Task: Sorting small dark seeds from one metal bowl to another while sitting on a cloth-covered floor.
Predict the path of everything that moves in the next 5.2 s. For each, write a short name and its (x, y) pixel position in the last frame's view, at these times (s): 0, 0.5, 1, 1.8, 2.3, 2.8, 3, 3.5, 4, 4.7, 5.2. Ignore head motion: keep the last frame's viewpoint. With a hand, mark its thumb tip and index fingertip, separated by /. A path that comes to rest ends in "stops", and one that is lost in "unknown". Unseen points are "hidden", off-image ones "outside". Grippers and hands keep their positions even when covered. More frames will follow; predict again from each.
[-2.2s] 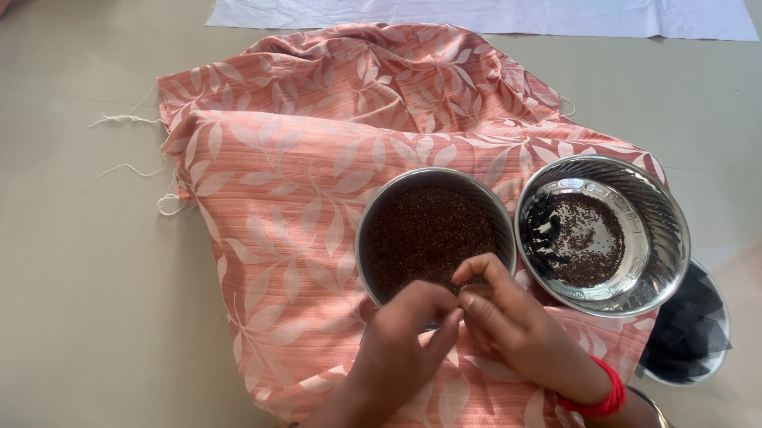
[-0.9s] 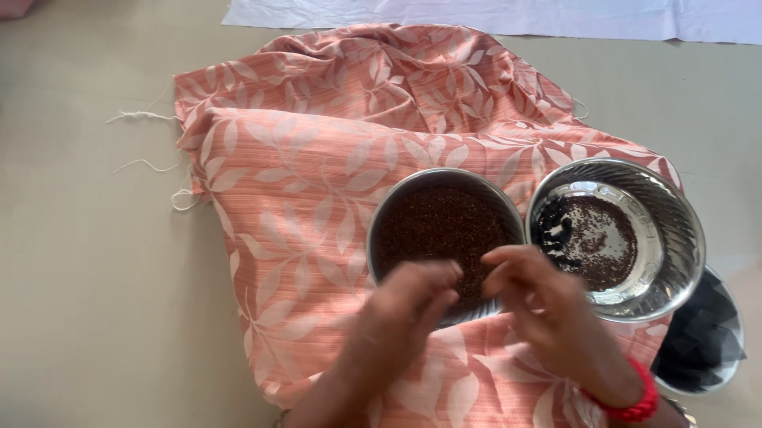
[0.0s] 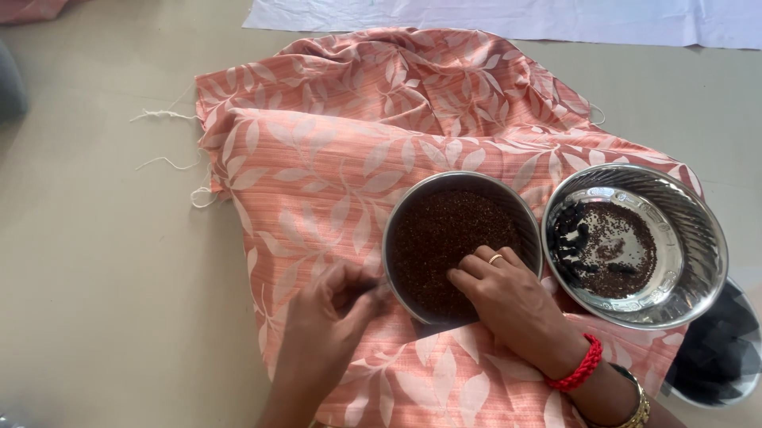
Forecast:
small black mesh seed wrapper: (363, 292) (435, 275) (459, 290) (439, 279) (460, 288) stops
left hand: (380, 296)/(381, 286) (452, 283)/(445, 259) (452, 286)/(446, 272) (422, 265)/(432, 260) (447, 275)/(462, 269) (449, 273)/(465, 273) (443, 272)/(460, 268) (443, 272)/(459, 267) (445, 272)/(462, 269) (450, 271)/(467, 268) (450, 279)/(465, 278)
right hand: (468, 292)/(453, 272) (478, 277)/(467, 259) (474, 281)/(464, 281) (476, 284)/(467, 269) (478, 287)/(470, 272) (486, 286)/(477, 271) (484, 281)/(481, 264) (489, 280)/(490, 273) (501, 272)/(495, 259) (498, 295)/(471, 275) (489, 295)/(477, 281)

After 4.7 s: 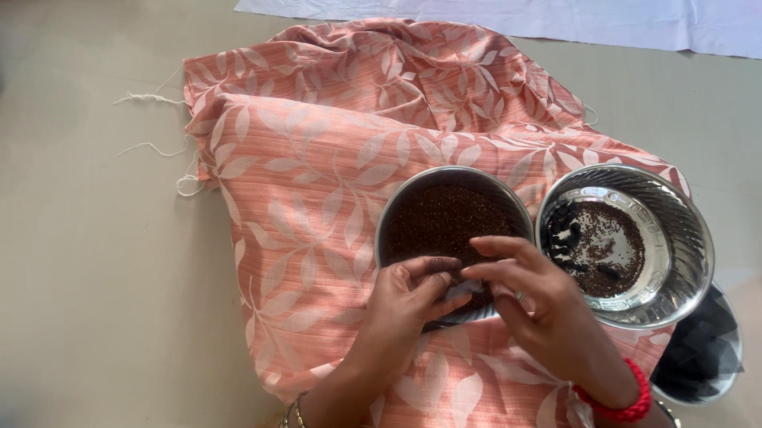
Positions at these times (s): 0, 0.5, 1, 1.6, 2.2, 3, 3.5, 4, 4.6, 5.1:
left hand: (448, 269)/(464, 267) (448, 277)/(462, 276) (459, 294)/(447, 262) (448, 286)/(446, 278) (455, 288)/(452, 254) (459, 292)/(464, 280) (460, 295)/(461, 288) (451, 296)/(449, 292) (460, 305)/(455, 293) (451, 304)/(438, 287)
right hand: (495, 294)/(468, 273) (485, 294)/(473, 280) (488, 289)/(477, 283) (481, 292)/(473, 262) (469, 293)/(461, 279) (476, 294)/(466, 285) (476, 296)/(467, 290) (466, 315)/(458, 295) (471, 288)/(466, 271) (472, 324)/(445, 279)

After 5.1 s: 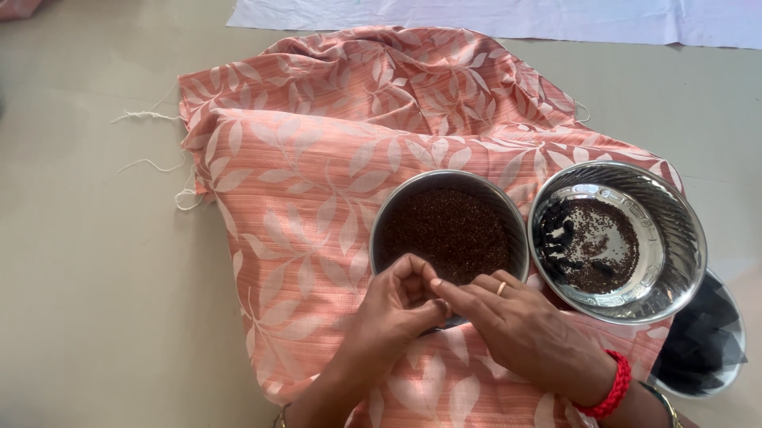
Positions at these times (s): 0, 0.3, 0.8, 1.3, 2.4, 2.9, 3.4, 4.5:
small black mesh seed wrapper: hidden hidden hidden hidden hidden hidden (425, 291) (423, 273)
left hand: (448, 303)/(435, 286) (462, 310)/(450, 292) (452, 300)/(431, 269) (462, 303)/(448, 281) (397, 293)/(388, 280) (407, 332)/(403, 324) (415, 301)/(405, 299) (409, 269)/(420, 259)
right hand: (470, 322)/(441, 278) (477, 301)/(463, 274) (470, 322)/(447, 274) (471, 305)/(467, 257) (615, 234)/(627, 212) (465, 281)/(457, 264) (449, 302)/(433, 271) (460, 284)/(453, 266)

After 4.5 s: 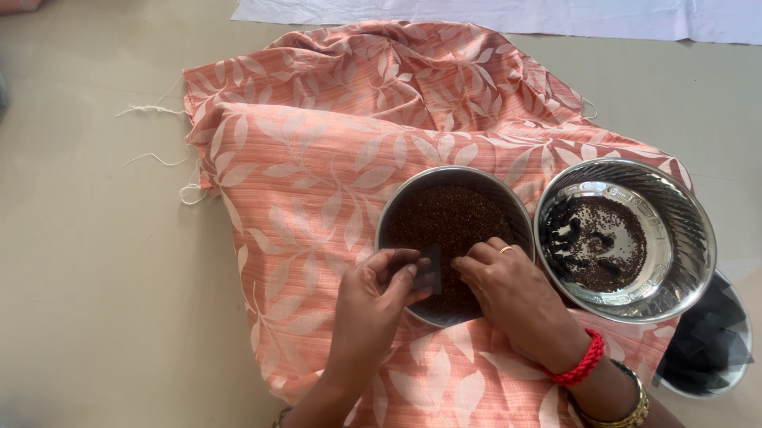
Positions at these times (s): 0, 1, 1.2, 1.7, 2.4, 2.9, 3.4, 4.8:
small black mesh seed wrapper: (426, 270) (452, 283) (453, 281) (458, 277) (457, 278) (459, 275) (475, 270) (478, 280)
left hand: (413, 266)/(424, 256) (443, 271)/(463, 268) (443, 271)/(464, 267) (439, 266)/(458, 262) (441, 269)/(460, 263) (439, 276)/(452, 267) (457, 302)/(455, 271) (460, 288)/(449, 258)
right hand: (465, 281)/(458, 263) (474, 280)/(453, 264) (473, 280)/(454, 264) (500, 264)/(488, 251) (475, 295)/(469, 284) (483, 289)/(477, 284) (488, 285)/(488, 276) (489, 286)/(474, 274)

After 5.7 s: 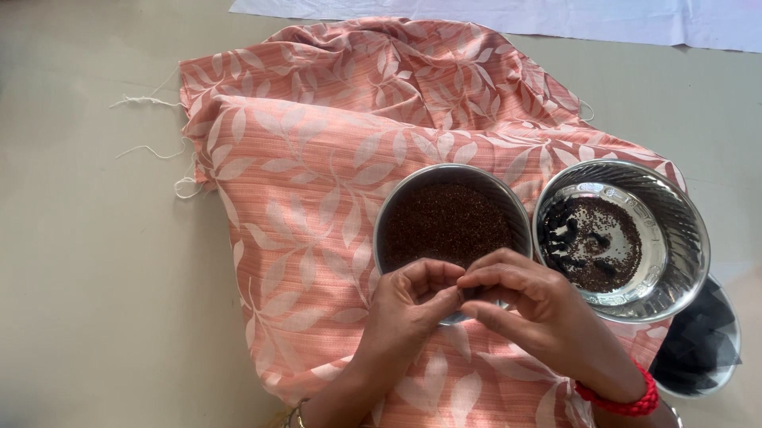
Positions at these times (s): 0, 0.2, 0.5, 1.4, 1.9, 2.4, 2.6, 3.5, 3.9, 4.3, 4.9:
left hand: (462, 288)/(465, 277) (465, 293)/(467, 280) (476, 304)/(476, 281) (471, 301)/(469, 291) (453, 293)/(454, 289) (461, 303)/(457, 294) (452, 293)/(448, 291) (455, 291)/(448, 275) (456, 304)/(453, 295) (467, 328)/(462, 321) (467, 319)/(461, 309)
right hand: (477, 307)/(461, 290) (480, 302)/(468, 291) (493, 286)/(485, 280) (481, 290)/(479, 288) (472, 313)/(463, 263) (470, 297)/(466, 262) (466, 318)/(454, 265) (477, 312)/(462, 271) (474, 338)/(461, 291) (470, 305)/(460, 283) (482, 314)/(471, 283)

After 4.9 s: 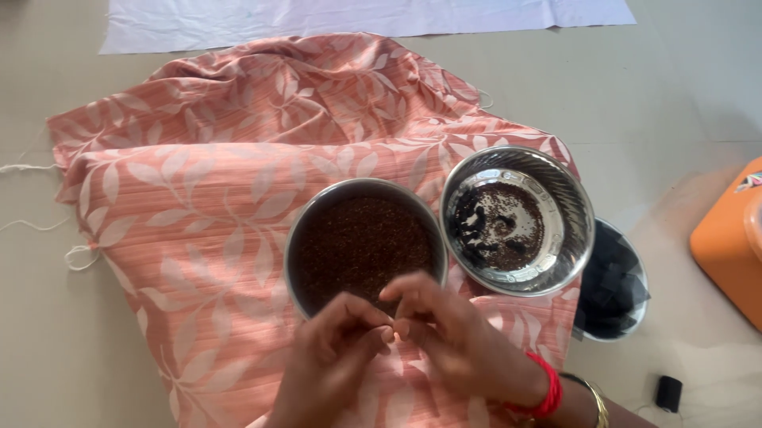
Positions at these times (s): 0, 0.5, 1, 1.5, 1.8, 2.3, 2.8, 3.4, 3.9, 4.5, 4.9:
steel bowl full of dark seeds: (366, 256) (366, 256) (366, 256) (366, 256) (366, 256) (366, 256) (366, 256) (368, 260) (345, 226) (343, 251) (341, 261)
bunch of black mesh squares: hidden hidden hidden hidden hidden hidden (597, 269) (662, 279) (416, 347) (399, 325) hidden
left hand: (386, 337)/(379, 328) (402, 330)/(395, 320) (421, 331)/(418, 314) (368, 312)/(371, 286) (329, 302)/(333, 285) (307, 301)/(310, 287) (301, 295)/(304, 282) (305, 291)/(282, 266) (268, 257)/(259, 223) (278, 276)/(267, 248) (273, 289)/(258, 266)
right hand: (399, 329)/(384, 300) (411, 324)/(402, 290) (436, 320)/(422, 289) (618, 212)/(619, 207) (565, 284)/(571, 274) (575, 271)/(591, 248) (594, 261)/(595, 254) (669, 259)/(667, 250) (419, 320)/(403, 310) (406, 401)/(386, 371) (376, 390)/(348, 364)

